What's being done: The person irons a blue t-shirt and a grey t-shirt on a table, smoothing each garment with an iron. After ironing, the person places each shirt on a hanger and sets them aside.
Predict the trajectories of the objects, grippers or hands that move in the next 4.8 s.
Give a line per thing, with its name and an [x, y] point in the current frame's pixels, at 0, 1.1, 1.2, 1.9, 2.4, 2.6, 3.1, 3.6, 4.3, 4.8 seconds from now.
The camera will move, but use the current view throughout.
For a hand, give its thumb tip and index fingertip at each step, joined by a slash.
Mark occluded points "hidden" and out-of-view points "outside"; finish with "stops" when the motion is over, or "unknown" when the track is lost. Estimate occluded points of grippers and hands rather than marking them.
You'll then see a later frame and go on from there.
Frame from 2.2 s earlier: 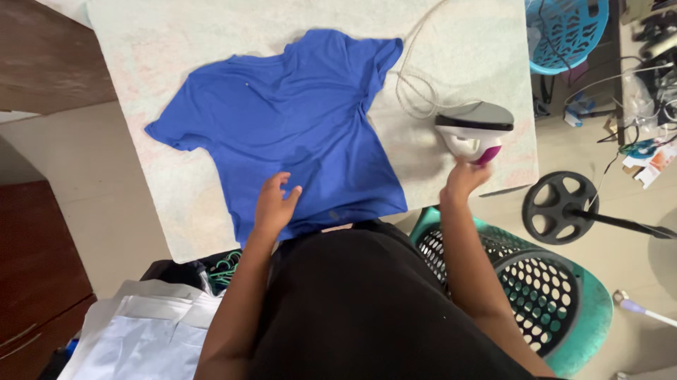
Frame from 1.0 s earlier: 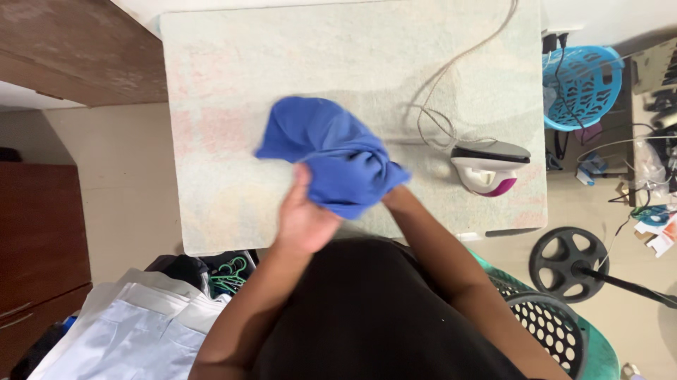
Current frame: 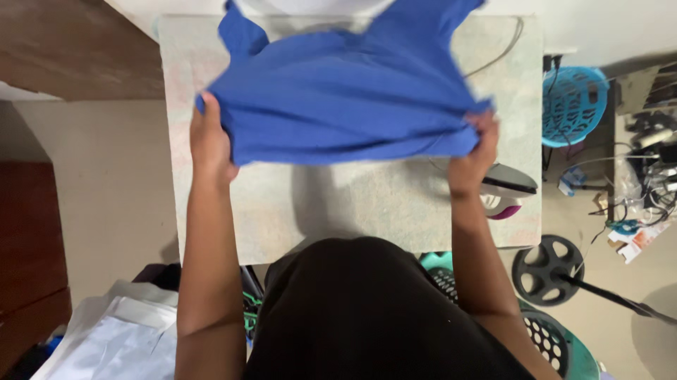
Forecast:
blue t-shirt: [344, 95] [320, 117] [320, 112] [321, 95] [329, 102] [332, 107] [342, 131] [337, 138] [332, 133] [323, 136]
white and magenta corded iron: [504, 191] [504, 191] [504, 191] [504, 191] [504, 191] [504, 191] [504, 191] [504, 191] [485, 187] [395, 194]
left hand: [205, 98]/[222, 87] [244, 72]/[234, 80] [223, 53]/[225, 62] [230, 22]/[221, 24] [273, 182]/[253, 178] [273, 187]/[264, 187] [256, 216]/[257, 223] [256, 234]/[250, 239] [261, 232]/[249, 229] [252, 233]/[241, 232]
right hand: [460, 126]/[465, 120] [391, 60]/[393, 69] [404, 48]/[403, 54] [405, 26]/[406, 30] [407, 167]/[422, 158] [410, 183]/[418, 173] [442, 198]/[444, 196] [449, 217]/[460, 220] [484, 203]/[494, 205] [386, 203]/[410, 198]

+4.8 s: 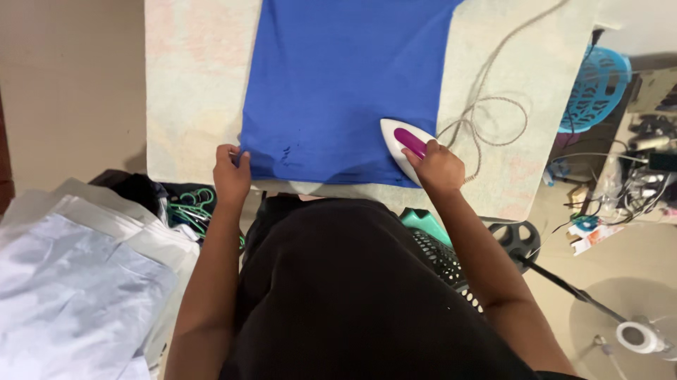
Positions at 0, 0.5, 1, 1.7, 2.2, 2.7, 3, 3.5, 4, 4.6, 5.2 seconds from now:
blue t-shirt: [347, 65] [352, 60] [361, 60] [361, 60] [361, 60] [361, 60] [361, 60] [359, 56] [361, 57] [361, 47] [354, 21]
white and magenta corded iron: [410, 148] [315, 147] [433, 166] [442, 104] [442, 101] [407, 162] [428, 146] [380, 137] [340, 144] [302, 138] [395, 118]
left hand: [248, 154]/[236, 151] [246, 158]/[229, 147] [251, 152]/[248, 137] [311, 142]/[291, 109] [312, 142]/[292, 109] [310, 144]/[290, 112] [292, 134]/[277, 107] [254, 131]/[241, 126] [251, 160]/[231, 142] [250, 157]/[231, 143] outside
right hand: [402, 153]/[429, 154] [298, 160]/[319, 150] [423, 160]/[445, 172] [448, 89]/[469, 93] [449, 82]/[466, 90] [407, 155]/[424, 147] [428, 140]/[442, 138] [367, 144]/[372, 121] [327, 157]/[330, 133] [288, 147]/[293, 124] [384, 106]/[402, 92]

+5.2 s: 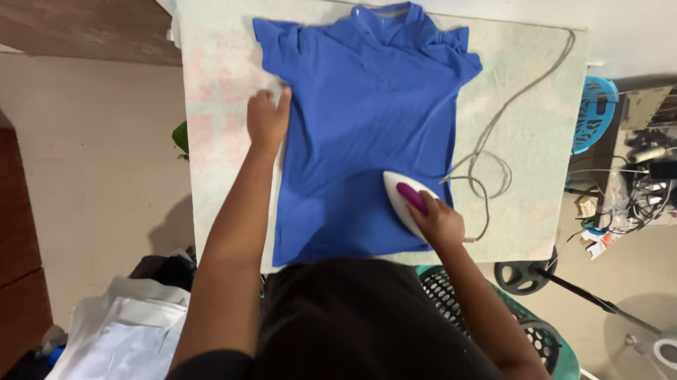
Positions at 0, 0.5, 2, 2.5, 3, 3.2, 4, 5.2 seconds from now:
blue t-shirt: [368, 132] [363, 107] [369, 135] [371, 144] [368, 137] stops
white and magenta corded iron: [414, 203] [327, 116] [316, 226] [335, 222] [422, 237] [420, 182] [428, 183] [451, 233]
left hand: [288, 93]/[273, 98] [262, 34]/[257, 37] [287, 259]/[269, 249] [284, 265]/[263, 253] [337, 217]/[318, 190] [341, 215]/[314, 186] [340, 207]/[312, 180] [335, 226]/[306, 201]
right hand: [407, 204]/[422, 191] [313, 117]/[330, 106] [308, 241]/[307, 220] [330, 235]/[326, 218] [417, 233]/[435, 221] [421, 179]/[438, 169] [431, 179]/[446, 172] [450, 231]/[460, 220]

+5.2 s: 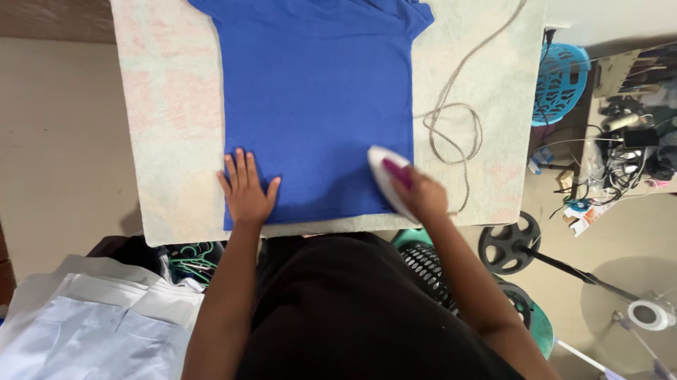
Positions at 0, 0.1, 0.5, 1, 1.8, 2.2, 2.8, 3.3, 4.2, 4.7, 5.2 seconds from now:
blue t-shirt: [317, 93] [317, 93] [317, 93] [317, 93] [317, 93] [317, 93] [317, 93] [324, 94] [303, 127] [306, 121] [304, 113]
white and magenta corded iron: [397, 180] [384, 187] [351, 68] [336, 163] [333, 189] [443, 161] [483, 143] [471, 149] stops
left hand: [278, 178]/[246, 153] [270, 184]/[239, 159] [265, 189]/[234, 166] [262, 186]/[230, 164] [263, 184]/[230, 160] [273, 191]/[242, 167] [275, 196]/[238, 183] [252, 193]/[234, 188] [218, 238]/[201, 233] [221, 212]/[209, 213] [189, 103]/[171, 97]
right hand: [393, 176]/[405, 167] [379, 187]/[388, 174] [344, 54]/[364, 52] [322, 158]/[336, 140] [329, 192]/[332, 174] [446, 158]/[462, 150] [498, 161]/[508, 155] [457, 181]/[476, 184] [394, 218]/[405, 219] [395, 191]/[403, 193] [392, 83]/[402, 84]

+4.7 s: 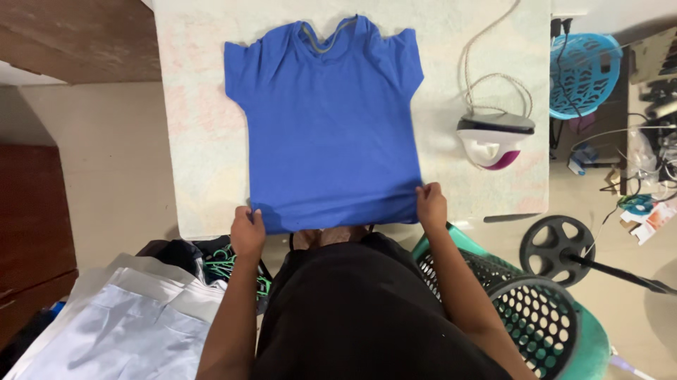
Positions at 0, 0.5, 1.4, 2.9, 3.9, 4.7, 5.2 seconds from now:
blue t-shirt: [330, 129] [327, 121] [312, 95] [311, 114] stops
white and magenta corded iron: [495, 141] [495, 141] [495, 141] [495, 141] [359, 80] [361, 58] [354, 127]
left hand: [257, 210]/[247, 211] [231, 118]/[217, 114] [216, 5]/outside [277, 138]/[253, 117] [277, 126]/[250, 104] stops
right hand: [418, 187]/[426, 189] [406, 86]/[416, 86] [381, 1]/outside [441, 154]/[458, 163] [345, 41]/[362, 47] [347, 13]/[364, 20] [337, 97]/[356, 95]

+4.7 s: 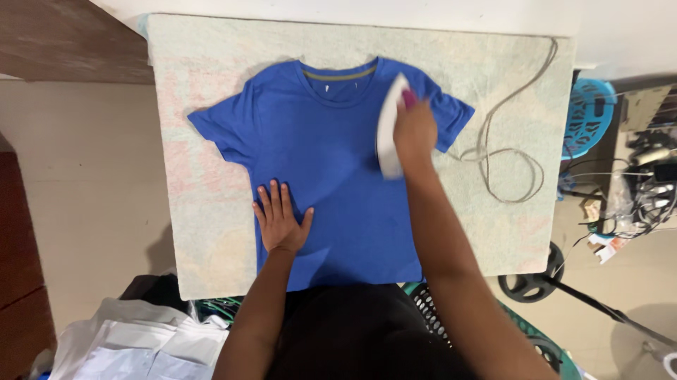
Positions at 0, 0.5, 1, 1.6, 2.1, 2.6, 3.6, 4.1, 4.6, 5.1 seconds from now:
white and magenta corded iron: [397, 125] [382, 200] [368, 164] [301, 111] [312, 161] [248, 116] [366, 184] [395, 180] [537, 307] [504, 217]
left hand: [310, 208]/[281, 183] [310, 208]/[281, 183] [304, 210]/[277, 186] [197, 116]/[190, 119] [185, 129]/[167, 118] [206, 145]/[167, 112] [293, 164]/[273, 141] [299, 187]/[276, 165] [333, 257]/[316, 236] [406, 211]/[406, 192]
right hand: [399, 103]/[415, 108] [378, 191]/[397, 187] [363, 153]/[380, 150] [284, 98]/[304, 92] [290, 160]/[304, 145] [227, 123]/[233, 104] [358, 180]/[374, 180] [391, 181]/[407, 177] [523, 293]/[535, 292] [519, 215]/[528, 212]

